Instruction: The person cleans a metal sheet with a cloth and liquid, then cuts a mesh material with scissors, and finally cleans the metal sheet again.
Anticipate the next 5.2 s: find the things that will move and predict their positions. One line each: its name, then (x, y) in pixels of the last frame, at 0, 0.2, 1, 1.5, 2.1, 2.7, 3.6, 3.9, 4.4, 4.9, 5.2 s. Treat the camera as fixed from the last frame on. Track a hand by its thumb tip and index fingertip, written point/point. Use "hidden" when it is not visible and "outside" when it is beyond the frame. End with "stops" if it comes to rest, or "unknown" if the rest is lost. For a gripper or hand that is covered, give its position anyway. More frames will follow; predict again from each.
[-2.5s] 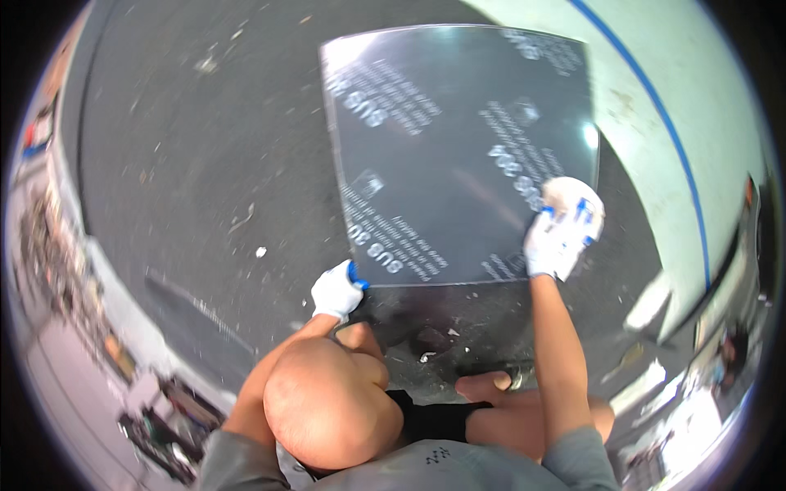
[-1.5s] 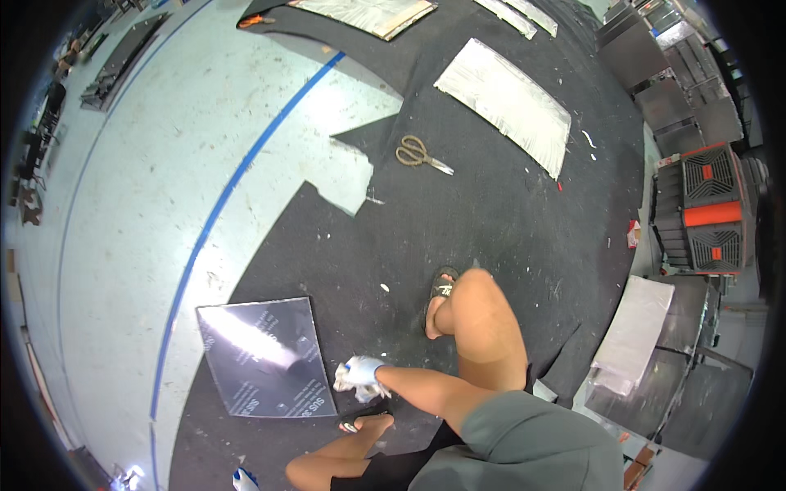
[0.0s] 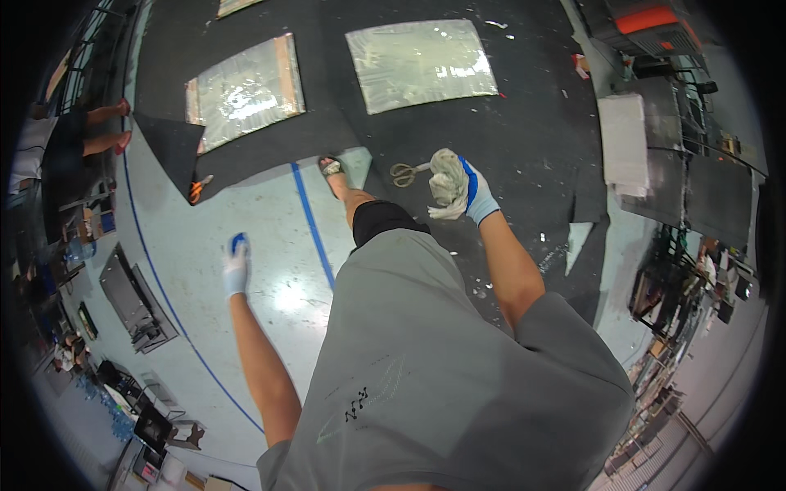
white cleaning cloth: (447, 184) (373, 130) (229, 112) (242, 117) (296, 176) (350, 142) (338, 135) stops
orange-handled snips: (199, 188) (199, 188) (199, 188) (199, 188) (199, 188) (199, 188) (199, 188) (199, 188) (199, 188) (203, 205) (197, 190)
black felt mat flap: (172, 147) (172, 147) (172, 147) (172, 147) (172, 147) (172, 147) (185, 147) (185, 149) (186, 153) (182, 171) (159, 218)
left hand: (241, 240)/(232, 241) (261, 259)/(261, 261) (225, 86)/(249, 100) (235, 108)/(252, 112) (212, 195)/(212, 196) (220, 148)/(216, 141) (204, 159)/(197, 162) (202, 160)/(197, 163) (201, 168)/(196, 166) (172, 200)/(169, 199) (165, 243)/(166, 246)
right hand: (463, 157)/(448, 149) (392, 112)/(371, 102) (228, 104)/(237, 103) (220, 131)/(266, 126) (303, 177)/(306, 175) (366, 158)/(373, 150) (370, 99)/(378, 98) (372, 101)/(377, 101) (269, 141)/(265, 135) (222, 206)/(218, 204) (219, 192)/(215, 186)

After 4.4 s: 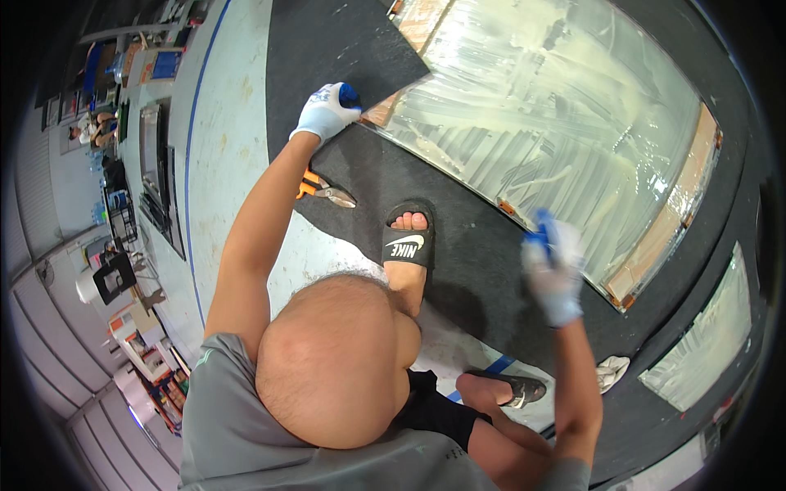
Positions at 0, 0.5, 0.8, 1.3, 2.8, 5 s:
orange-handled snips: (322, 189) (313, 187) (323, 170) (219, 104) stops
large glue-coated metal panel with wood strips: (559, 129) (559, 129) (559, 129) (559, 129) (555, 114) (562, 82)
black felt mat flap: (346, 55) (318, 80) (235, 116) (228, 103) stops
left hand: (355, 109)/(349, 96) (258, 122)/(256, 113) (220, 161)/(221, 163) (206, 164)/(196, 165) (405, 158)/(409, 134) unknown
right hand: (536, 244)/(542, 221) (345, 207)/(340, 191) (357, 203)/(357, 174) (253, 162)/(271, 141) (601, 259)/(584, 239) (567, 159)/(508, 150)

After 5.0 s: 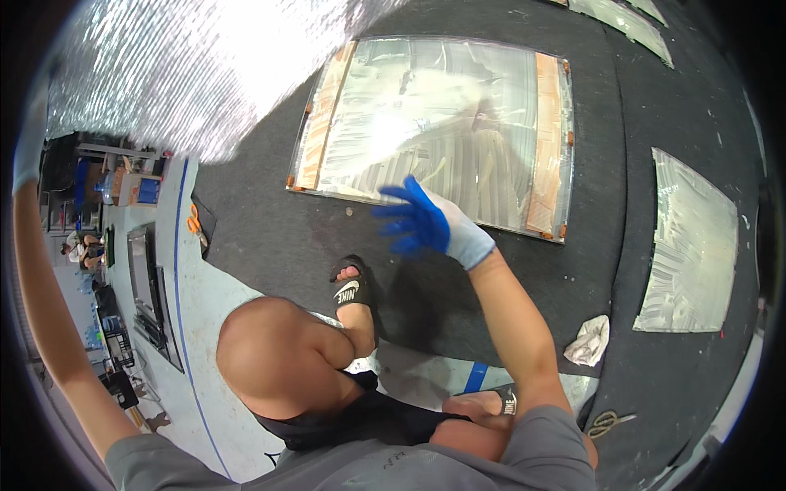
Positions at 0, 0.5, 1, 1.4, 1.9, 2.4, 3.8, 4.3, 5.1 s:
large honeycomb mesh sheet: hidden (485, 119) (434, 116) (414, 118) (436, 128) (441, 130) (443, 108) stops
right hand: (413, 177)/(385, 195) (525, 109)/(486, 96) (531, 164)/(505, 157) (508, 245)/(476, 233) (502, 215)/(495, 218) (482, 230)/(486, 251) (494, 89)/(527, 80) (486, 109)/(510, 93) (591, 416)/(591, 427)

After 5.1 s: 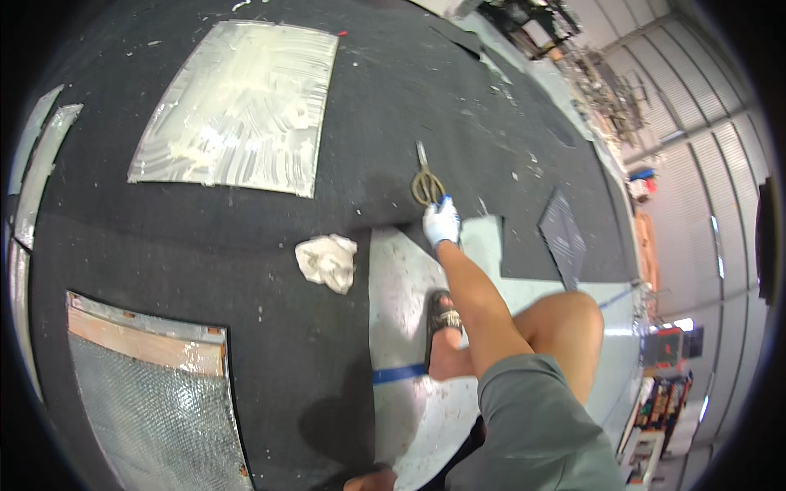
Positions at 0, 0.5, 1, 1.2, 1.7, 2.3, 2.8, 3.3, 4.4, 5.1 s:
large brass-handled scissors: (426, 179) (406, 192) (530, 325) (596, 320) (563, 150) (510, 102) (596, 57) (669, 89) hidden outside
narrow honeycomb mesh strip: hidden hidden (507, 92) (507, 92) (507, 92) (507, 92) (565, 56) (659, 159) outside outside
left hand: (249, 487)/(225, 484) (377, 406)/(359, 403) (407, 204)/(396, 202) (372, 132)/(355, 141) outside (544, 71)/(537, 77) (597, 48)/(553, 50) (653, 237)/(612, 275) outside outside
right hand: (427, 205)/(439, 199) (406, 208)/(406, 208) (522, 350)/(523, 356) (587, 338)/(586, 353) (555, 160)/(556, 165) (507, 114)/(509, 115) (593, 76)/(578, 66) (656, 96)/(651, 102) unknown

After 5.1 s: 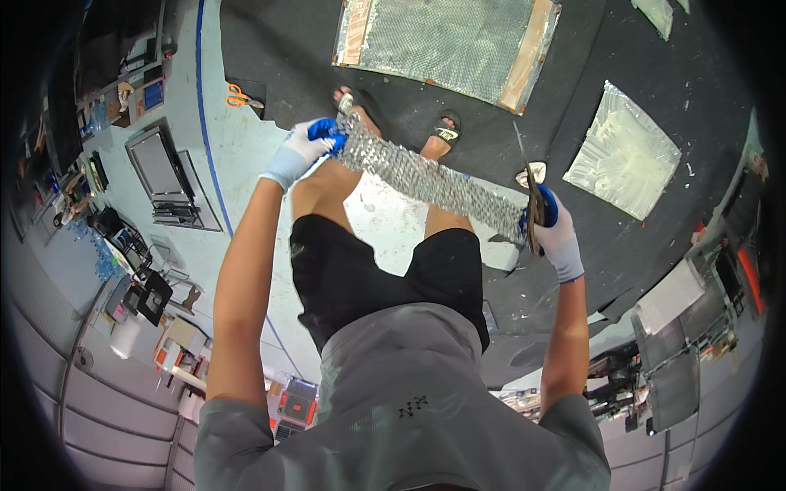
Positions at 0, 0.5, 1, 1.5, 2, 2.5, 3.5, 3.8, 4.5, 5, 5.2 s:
large brass-handled scissors: (532, 196) (509, 146) (481, 36) (449, 29) (341, 64) (359, 97) (341, 85) (340, 85) (332, 74) (333, 77) (331, 70)
narrow honeycomb mesh strip: (430, 182) (395, 115) (382, 41) (377, 37) (310, 30) (321, 40) stops
left hand: (327, 142)/(330, 127) (291, 82)/(298, 77) (294, 41)/(296, 38) (275, 26)/(280, 21) (313, 61)/(320, 60) (319, 63)/(322, 60) (322, 60)/(324, 59) (320, 60)/(323, 59) (320, 63)/(322, 62) stops
right hand: (526, 222)/(534, 187) (497, 162)/(509, 137) (469, 51)/(481, 31) (441, 44)/(448, 21) (332, 66)/(348, 52) (349, 115)/(354, 100) (330, 91)/(338, 89) (328, 93)/(338, 95) (322, 78)/(329, 81) (321, 82)/(328, 84) (321, 73)/(326, 78)

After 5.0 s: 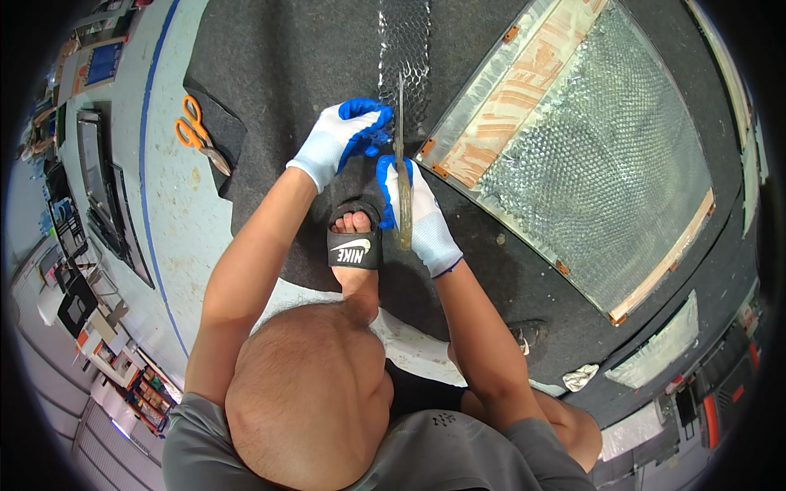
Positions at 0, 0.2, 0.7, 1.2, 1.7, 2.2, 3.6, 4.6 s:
large brass-handled scissors: (403, 166) (403, 148) (397, 143) (399, 172) (393, 135) (392, 132) (385, 129) (385, 128)
narrow honeycomb mesh strip: (404, 59) (404, 60) (384, 61) (386, 58) (385, 55) (380, 56) (378, 82) (380, 93)
left hand: (374, 112)/(378, 111) (373, 117)/(377, 116) (361, 81)/(367, 85) (365, 70)/(368, 69) (360, 76)/(363, 73) (357, 79)/(361, 79) (354, 53)/(353, 49) (354, 72)/(357, 67)
right hand: (379, 169)/(385, 173) (383, 147)/(384, 157) (372, 147)/(381, 163) (378, 171)/(375, 182) (374, 123)/(370, 151) (371, 121)/(366, 145) (359, 131)/(368, 143) (363, 119)/(362, 140)

